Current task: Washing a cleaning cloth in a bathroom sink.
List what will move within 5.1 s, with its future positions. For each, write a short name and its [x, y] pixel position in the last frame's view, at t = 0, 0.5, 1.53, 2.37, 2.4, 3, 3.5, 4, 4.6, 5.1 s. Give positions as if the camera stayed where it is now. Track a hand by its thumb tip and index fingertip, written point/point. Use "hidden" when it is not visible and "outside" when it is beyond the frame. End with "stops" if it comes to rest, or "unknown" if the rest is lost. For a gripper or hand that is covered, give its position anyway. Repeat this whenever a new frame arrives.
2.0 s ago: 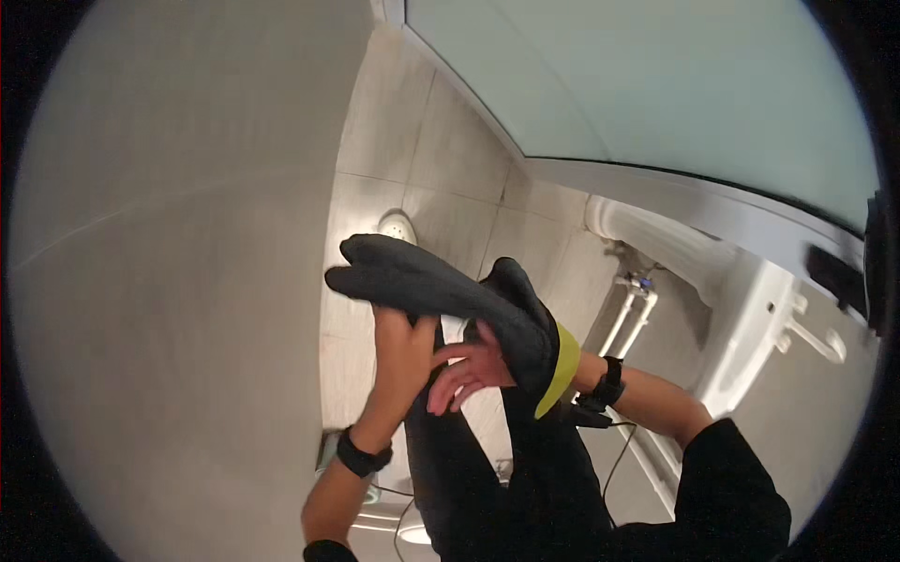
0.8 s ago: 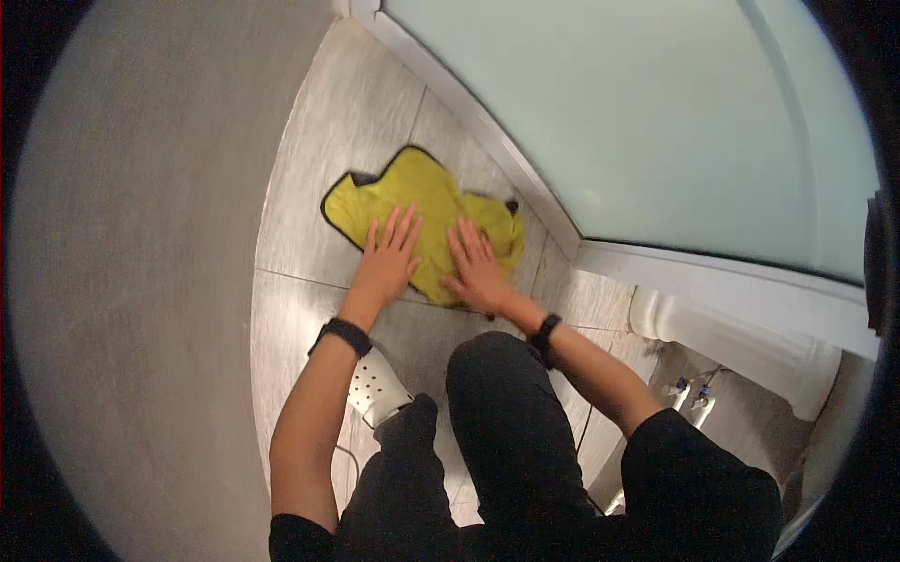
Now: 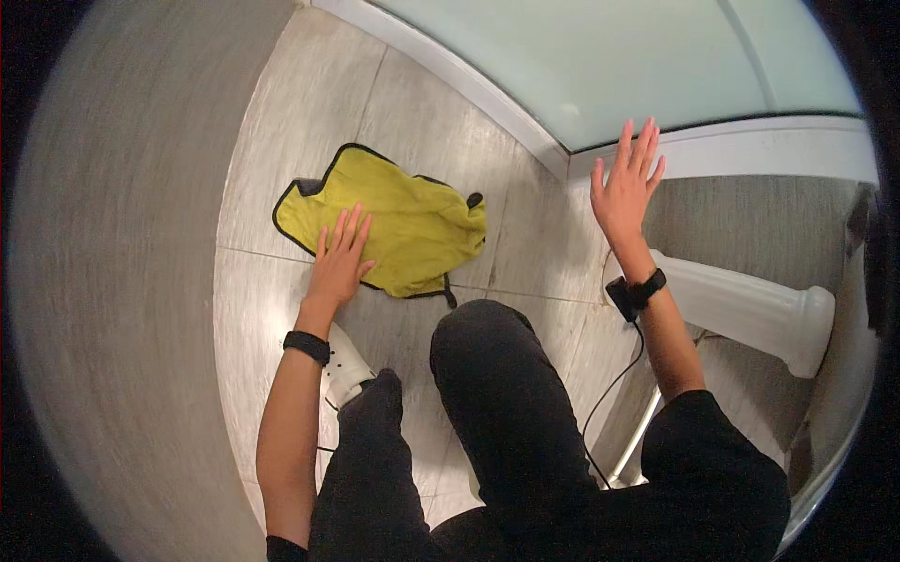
yellow and gray cleaning cloth: [390, 222] [381, 223] [440, 113] [342, 206] [339, 205] [327, 84] [326, 88] [337, 184] [344, 190] [345, 152]
frosted glass door with white frame: [633, 70] outside stops
left hand: [371, 263]/[369, 219] [369, 268]/[367, 215] [431, 160]/[435, 112] [311, 267]/[321, 210] [308, 267]/[316, 210] [316, 126]/[302, 69] [313, 135]/[297, 76] [330, 251]/[305, 184] [308, 204]/[282, 170] [314, 170]/[289, 159]
right hand: [605, 162]/[634, 123] [457, 242]/[450, 204] [454, 152]/[467, 119] [369, 273]/[359, 229] [362, 271]/[351, 224] [332, 115]/[331, 68] unknown

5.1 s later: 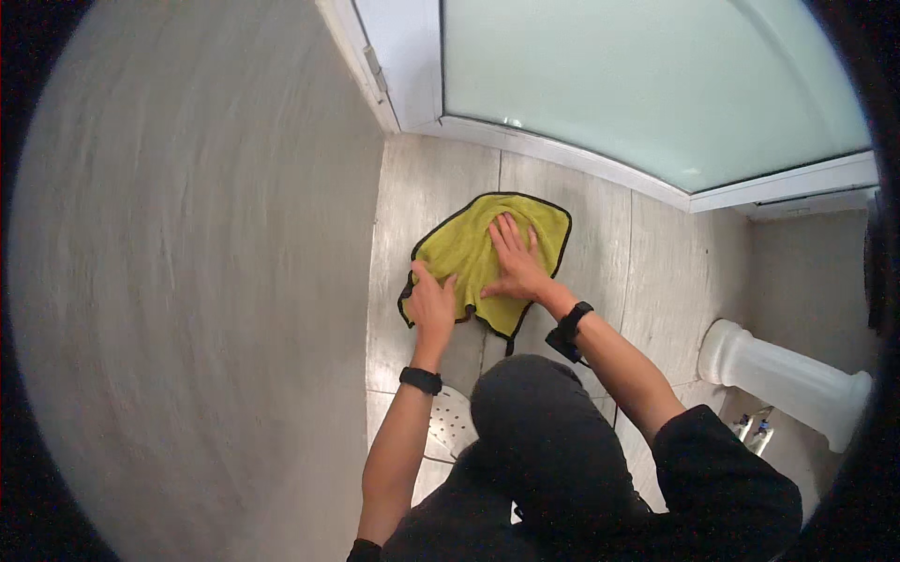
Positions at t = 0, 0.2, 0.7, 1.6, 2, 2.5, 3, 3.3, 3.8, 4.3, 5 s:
yellow and gray cleaning cloth: [481, 260] [485, 268] [474, 234] [335, 84] [358, 65] [378, 25] [408, 63] [389, 25] outside [379, 76] outside
left hand: [452, 279]/[425, 270] [446, 281]/[423, 275] [424, 230]/[416, 213] [372, 73]/[329, 39] [381, 95]/[349, 43] [435, 56]/outside [418, 83]/[358, 40] [436, 38]/outside outside [406, 97]/[351, 57] outside
right hand: [487, 297]/[495, 225] [482, 311]/[504, 246] [478, 263]/[492, 215] [369, 156]/[377, 104] [372, 134]/[369, 92] [396, 118]/[415, 67] [426, 123]/[428, 80] [426, 115]/[429, 64] [399, 86]/[400, 31] [429, 148]/[420, 103] [412, 38]/outside

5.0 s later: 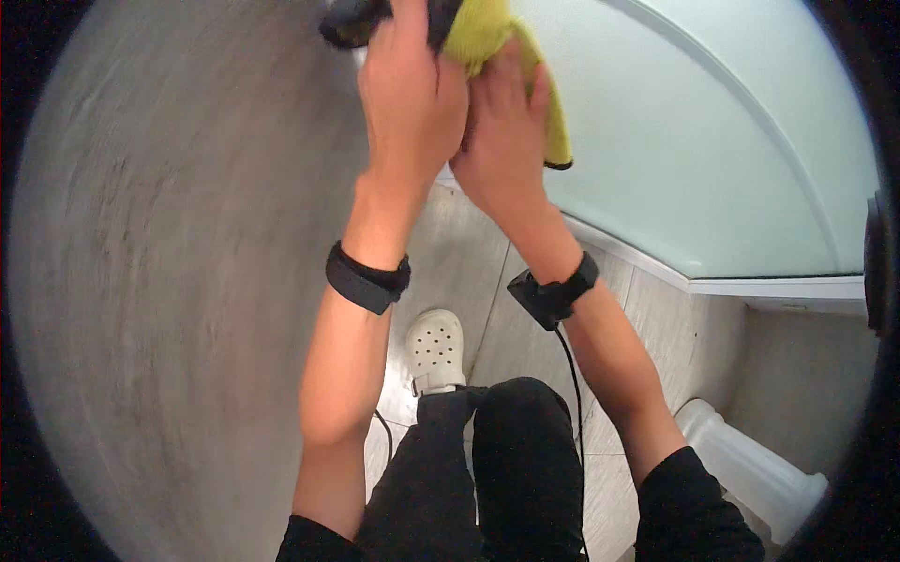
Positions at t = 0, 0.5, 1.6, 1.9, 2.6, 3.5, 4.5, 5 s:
yellow and gray cleaning cloth: [478, 35] [453, 156] [565, 348] outside hidden hidden hidden hidden
left hand: [445, 36]/outside [434, 166]/[412, 126] [492, 238]/[558, 248] [648, 560]/[664, 503] unknown
right hand: [453, 119]/[468, 61] [471, 207]/[489, 159] [556, 338]/[593, 269] outside/[640, 524] unknown

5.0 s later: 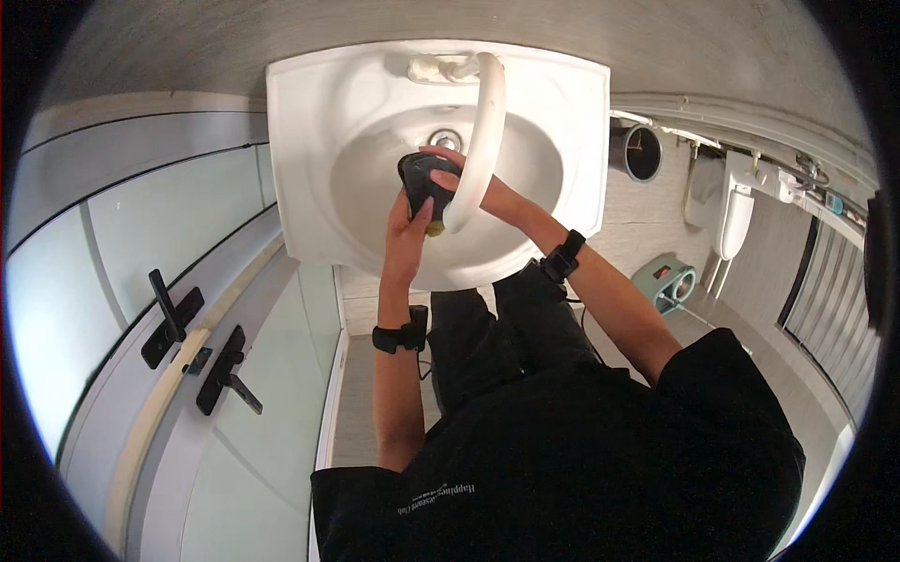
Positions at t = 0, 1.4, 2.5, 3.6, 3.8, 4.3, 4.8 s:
yellow and gray cleaning cloth: [427, 187] [434, 195] [435, 184] [448, 187] [449, 199] [456, 210] [459, 197]
left hand: [419, 194]/[428, 182] [408, 182]/[423, 174] [482, 205]/[424, 162] [441, 164]/[438, 175] [432, 167]/[435, 176] [443, 181]/[455, 194] [435, 171]/[446, 169]
right hand: [434, 177]/[424, 153] [444, 196]/[428, 177] [448, 150]/[434, 154] [479, 177]/[467, 185] [444, 182]/[451, 181] [453, 186]/[458, 188] [454, 171]/[463, 164]

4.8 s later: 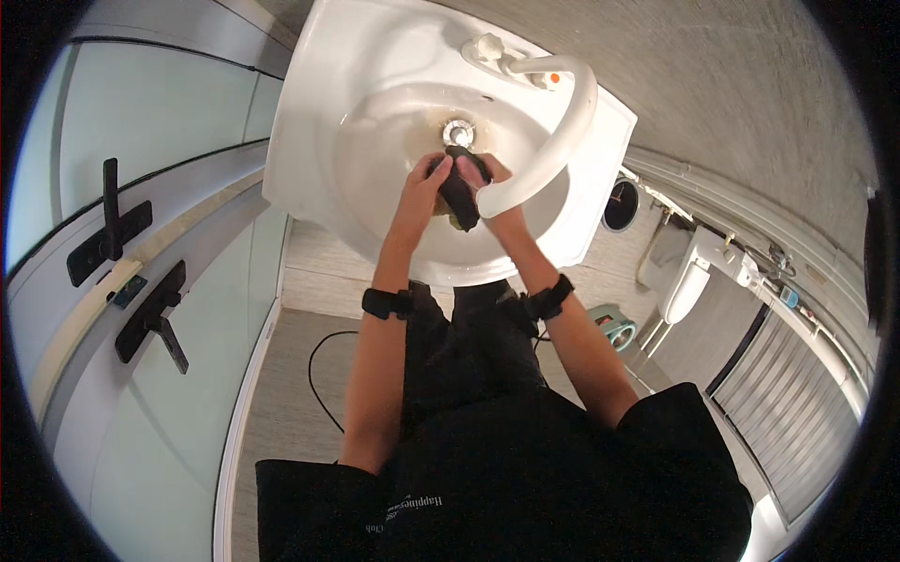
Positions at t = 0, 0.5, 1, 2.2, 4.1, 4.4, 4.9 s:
yellow and gray cleaning cloth: [457, 190] [457, 187] [454, 178] [450, 166] [501, 175] [456, 163] [433, 193]
left hand: [442, 156]/[450, 158] [452, 202]/[456, 158] [433, 196]/[441, 151] [439, 162]/[458, 158] [523, 196]/[505, 181] [466, 146]/[459, 159] [418, 165]/[416, 175]
right hand: [462, 161]/[470, 158] [525, 129]/[502, 131] [457, 155]/[467, 148] [437, 154]/[447, 137] [473, 162]/[450, 172] [468, 153]/[456, 165] [441, 172]/[447, 170]

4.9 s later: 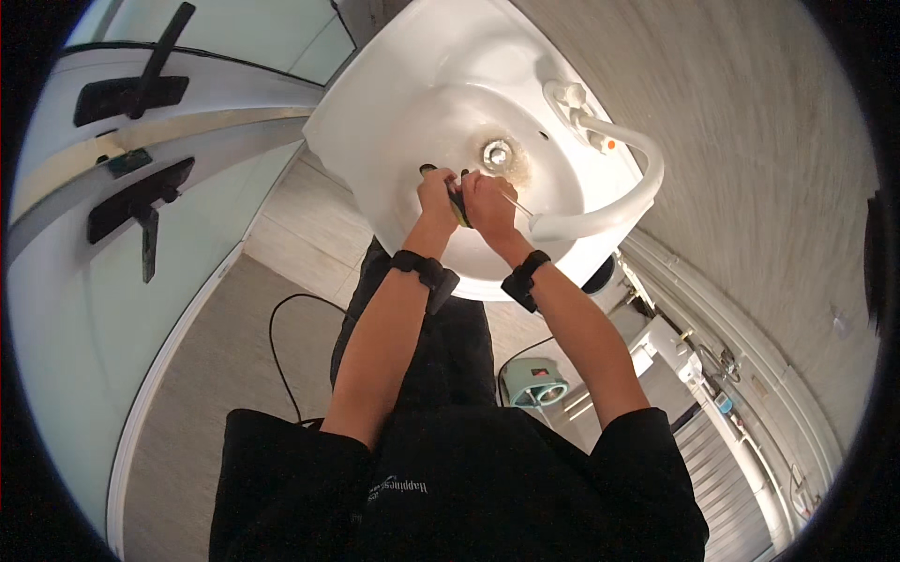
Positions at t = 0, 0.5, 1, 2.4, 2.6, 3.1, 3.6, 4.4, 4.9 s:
yellow and gray cleaning cloth: [456, 200] [491, 206] [503, 208] [487, 193] [483, 193] [496, 195] [461, 197] [467, 199] [476, 197]
white faucet knob with orange dot: [607, 145] [607, 145] [601, 133] [573, 113] [578, 119] [590, 136] stops
left hand: [452, 168]/[447, 177] [480, 153]/[489, 164] [469, 160]/[483, 166] [442, 150]/[465, 151] [418, 152]/[461, 150] [478, 157]/[483, 139] [419, 187]/[395, 172] [456, 159]/[436, 166] [498, 190]/[465, 158]
right hand: [472, 183]/[477, 184] [522, 199]/[520, 198] [568, 137]/[587, 117] [563, 129]/[564, 112] [564, 134]/[579, 108] [522, 153]/[477, 155] [496, 146]/[473, 146] [516, 157]/[496, 143] [487, 152]/[465, 147]

